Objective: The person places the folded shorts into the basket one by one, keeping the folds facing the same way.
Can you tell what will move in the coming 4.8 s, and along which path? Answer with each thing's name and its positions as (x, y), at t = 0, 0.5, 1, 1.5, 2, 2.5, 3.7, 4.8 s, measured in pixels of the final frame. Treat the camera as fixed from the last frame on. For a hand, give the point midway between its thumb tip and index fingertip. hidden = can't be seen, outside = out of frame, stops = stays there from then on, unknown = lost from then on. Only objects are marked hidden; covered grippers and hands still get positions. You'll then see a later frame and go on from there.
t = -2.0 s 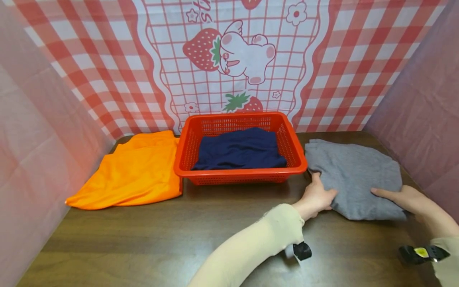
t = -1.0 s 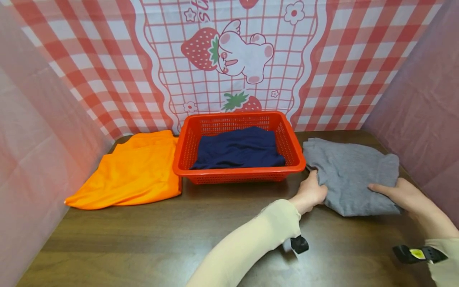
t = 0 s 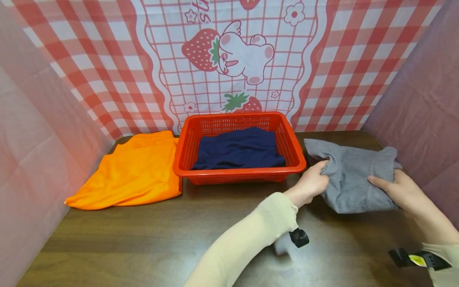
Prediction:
folded gray shorts: (356, 175) (357, 171) (356, 168) (355, 154) (345, 143) (325, 136) (275, 127) (243, 127)
left hand: (332, 168) (334, 163) (334, 162) (330, 151) (318, 146) (301, 141) (259, 130) (230, 126)
right hand: (373, 173) (376, 167) (376, 161) (375, 149) (359, 143) (338, 136) (290, 123) (257, 120)

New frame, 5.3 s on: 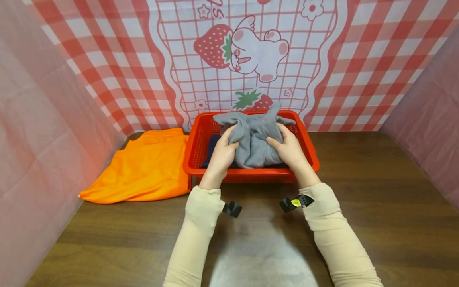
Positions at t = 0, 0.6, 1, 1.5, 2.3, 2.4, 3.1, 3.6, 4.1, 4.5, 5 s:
left hand: (243, 132) (245, 141) (230, 142) (221, 146) (238, 155) (238, 155) (236, 158) (237, 157) (233, 150) (228, 141) (205, 141)
right hand: (273, 131) (277, 138) (282, 133) (288, 133) (280, 138) (280, 138) (281, 152) (279, 155) (278, 149) (269, 147) (251, 151)

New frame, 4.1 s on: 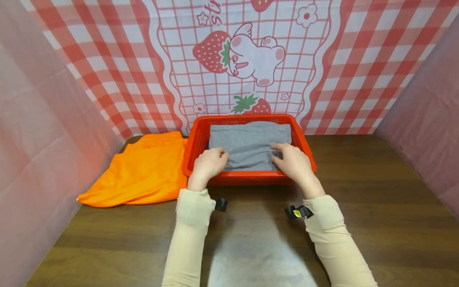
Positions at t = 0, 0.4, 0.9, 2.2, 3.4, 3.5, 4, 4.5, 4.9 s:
left hand: (232, 153) (226, 143) (203, 144) (142, 145) (132, 164) (131, 166) (122, 180) (123, 185) (127, 185)
right hand: (275, 152) (267, 150) (249, 154) (206, 172) (193, 197) (192, 197) (187, 194) stops

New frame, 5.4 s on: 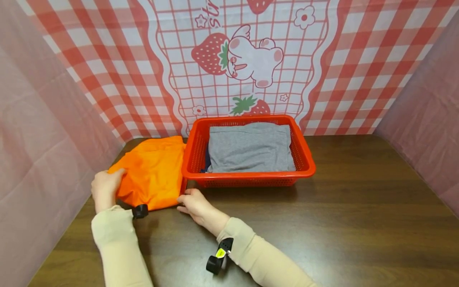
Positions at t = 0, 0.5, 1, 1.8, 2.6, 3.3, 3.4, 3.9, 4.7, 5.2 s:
folded orange shorts: (151, 174) (147, 177) (144, 180) (140, 181) (126, 181) (113, 173) (112, 172) (114, 164) (138, 147) (157, 125)
left hand: (126, 173) (123, 166) (121, 161) (113, 153) (93, 152) (72, 150) (71, 150) (72, 149) (101, 131) (121, 112)
right hand: (185, 196) (178, 200) (175, 200) (170, 193) (160, 194) (159, 174) (160, 172) (168, 156) (190, 134) (211, 112)

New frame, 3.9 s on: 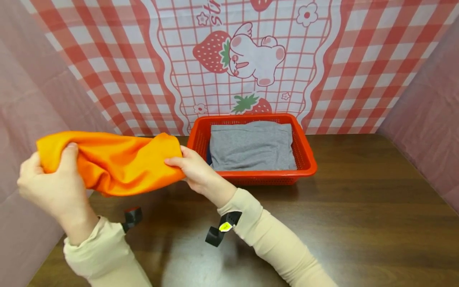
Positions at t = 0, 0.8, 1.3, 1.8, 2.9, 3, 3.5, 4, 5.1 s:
folded orange shorts: (115, 162) (140, 145) (159, 124) (191, 109) (238, 95) (241, 93) (248, 90) (247, 108) (251, 137)
left hand: (74, 147) (102, 130) (122, 110) (155, 92) (204, 80) (208, 79) (218, 79) (220, 103) (220, 135)
right hand: (168, 154) (191, 133) (212, 111) (239, 97) (279, 79) (282, 77) (288, 75) (285, 97) (291, 127)

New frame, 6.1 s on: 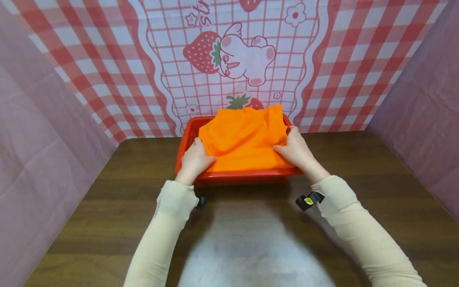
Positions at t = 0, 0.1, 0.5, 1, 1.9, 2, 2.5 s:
right hand: (285, 135) (282, 130) (266, 130) (267, 134) (267, 139) (267, 139) (271, 149)

